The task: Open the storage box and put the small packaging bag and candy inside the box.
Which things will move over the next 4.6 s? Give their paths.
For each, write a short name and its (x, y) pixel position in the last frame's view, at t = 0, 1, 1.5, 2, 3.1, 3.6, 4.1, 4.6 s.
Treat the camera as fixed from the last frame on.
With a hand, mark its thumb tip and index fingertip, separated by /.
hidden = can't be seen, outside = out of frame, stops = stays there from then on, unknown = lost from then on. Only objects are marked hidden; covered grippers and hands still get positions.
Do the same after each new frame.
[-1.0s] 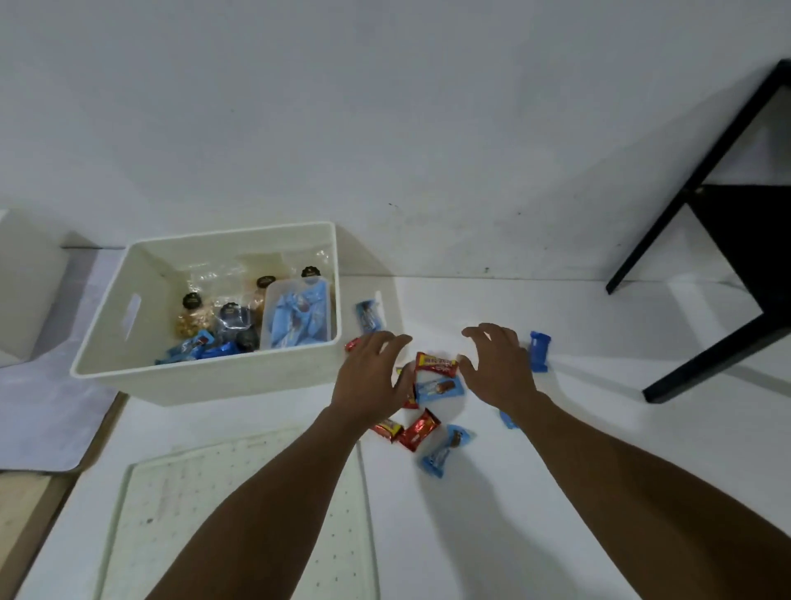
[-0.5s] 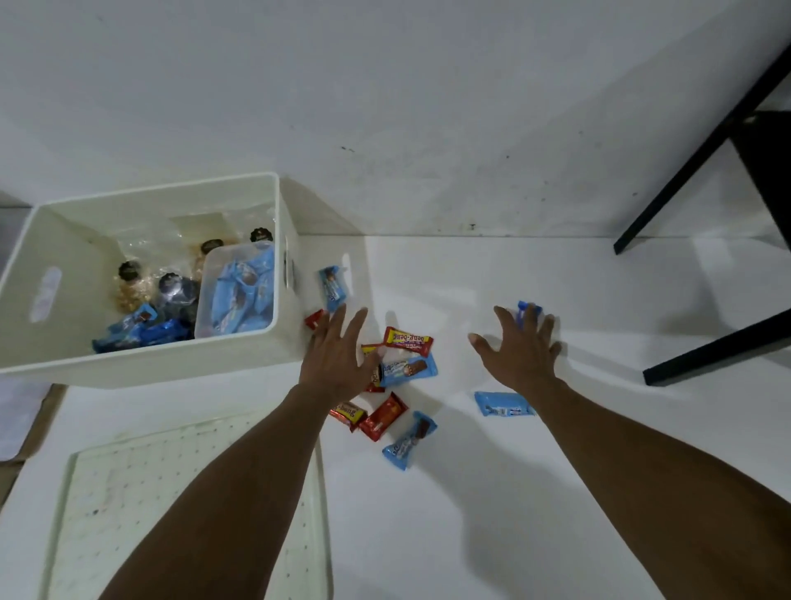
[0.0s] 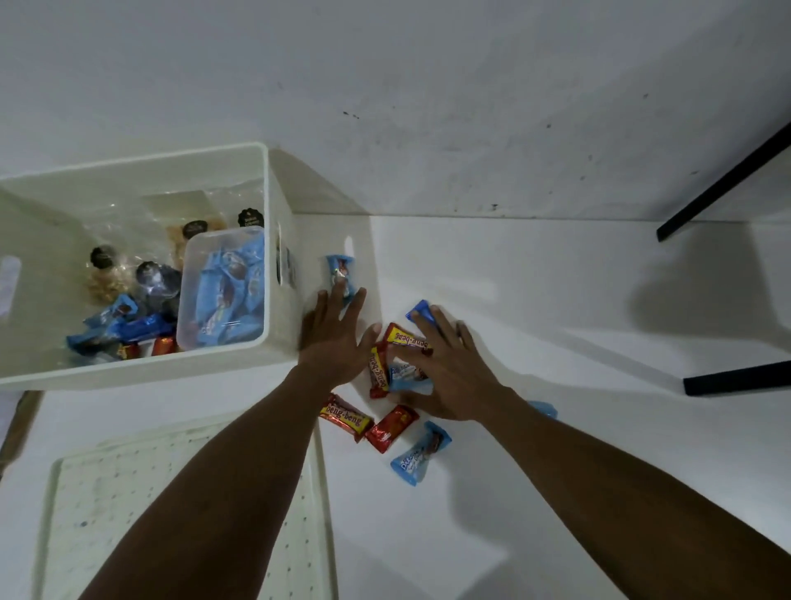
bunch of mostly red wrapped candies: (368, 390) (385, 427) (372, 424) (376, 455) (379, 437) (369, 433) (371, 428) (311, 410)
bunch of mostly blue wrapped candies: (412, 356) (439, 409) (433, 424) (446, 424) (438, 425) (436, 425) (438, 420) (402, 360)
left hand: (377, 326)/(360, 288) (399, 443)/(395, 395) (397, 451)/(397, 411) (402, 540)/(398, 438) (384, 465)/(382, 436) (389, 455)/(383, 407) (391, 437)/(380, 405) (341, 407)/(330, 379)
right hand: (395, 390)/(395, 344) (411, 498)/(433, 405) (405, 491)/(417, 408) (442, 441)/(450, 422) (436, 446)/(439, 421) (435, 449)/(438, 424) (439, 444)/(439, 418) (407, 387)/(407, 361)

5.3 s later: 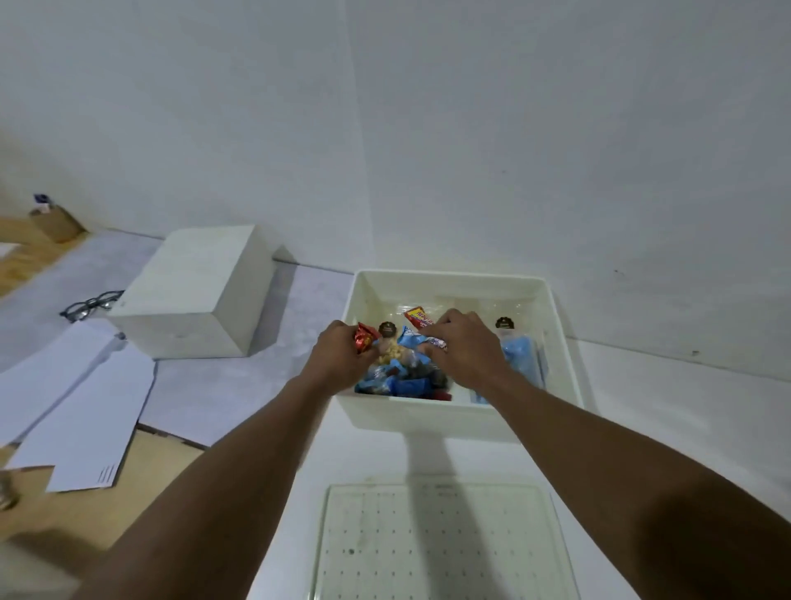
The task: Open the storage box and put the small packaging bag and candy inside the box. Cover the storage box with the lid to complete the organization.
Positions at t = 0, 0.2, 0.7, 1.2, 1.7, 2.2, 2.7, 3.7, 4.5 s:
bunch of mostly red wrapped candies: (363, 338) (373, 336) (393, 389) (393, 389) hidden hidden hidden hidden hidden
bunch of mostly blue wrapped candies: (420, 333) (408, 346) (422, 384) (422, 384) hidden hidden hidden hidden hidden
white perforated box lid: (442, 563) (442, 563) (442, 563) (442, 563) (444, 590) (466, 531) (455, 410) (455, 332) (463, 325)
left hand: (387, 347)/(370, 352) (392, 348)/(380, 346) (411, 376)/(400, 345) (404, 486)/(394, 469) outside outside/(345, 553) (391, 452)/(352, 414) (401, 337)/(380, 314) (404, 325)/(384, 293)
right hand: (421, 344)/(420, 328) (403, 355)/(402, 344) (428, 354)/(429, 349) (484, 493)/(480, 486) outside (601, 586)/(613, 560) (568, 437)/(579, 417) (537, 347)/(547, 330) (534, 344)/(547, 325)

